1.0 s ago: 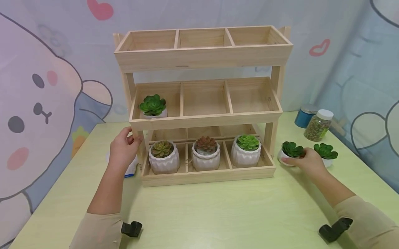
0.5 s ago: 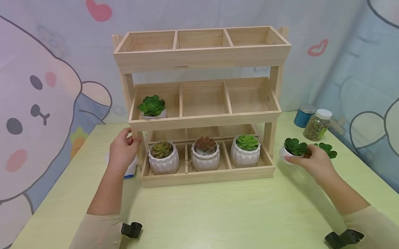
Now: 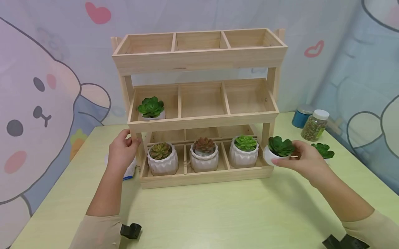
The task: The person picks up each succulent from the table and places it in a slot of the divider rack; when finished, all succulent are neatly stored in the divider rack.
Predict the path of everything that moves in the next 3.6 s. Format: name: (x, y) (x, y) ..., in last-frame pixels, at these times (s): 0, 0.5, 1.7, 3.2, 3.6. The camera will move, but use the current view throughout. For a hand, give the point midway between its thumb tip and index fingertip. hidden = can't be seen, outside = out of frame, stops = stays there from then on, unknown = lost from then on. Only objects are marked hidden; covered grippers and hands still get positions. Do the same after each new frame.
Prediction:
green succulent in small white pot: (279, 151) (242, 156) (204, 97) (200, 103) (203, 103)
right hand: (271, 152) (239, 155) (203, 103) (200, 107) (203, 107)

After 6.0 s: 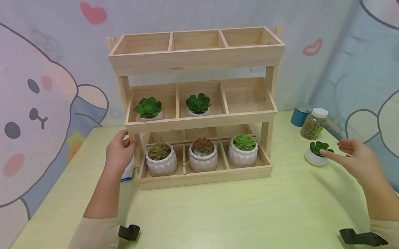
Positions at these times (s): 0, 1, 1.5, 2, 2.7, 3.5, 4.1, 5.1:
green succulent in small white pot: (319, 153) (319, 153) (319, 153) (315, 149) (308, 141) (270, 115) (250, 92) (246, 99)

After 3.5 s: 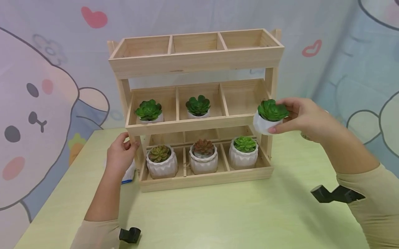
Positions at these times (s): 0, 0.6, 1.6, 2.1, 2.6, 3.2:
green succulent in small white pot: (270, 116) (250, 93) (245, 100) (244, 101) (244, 104) (244, 104)
right hand: (264, 120) (245, 99) (241, 104) (240, 105) (241, 107) (248, 102)

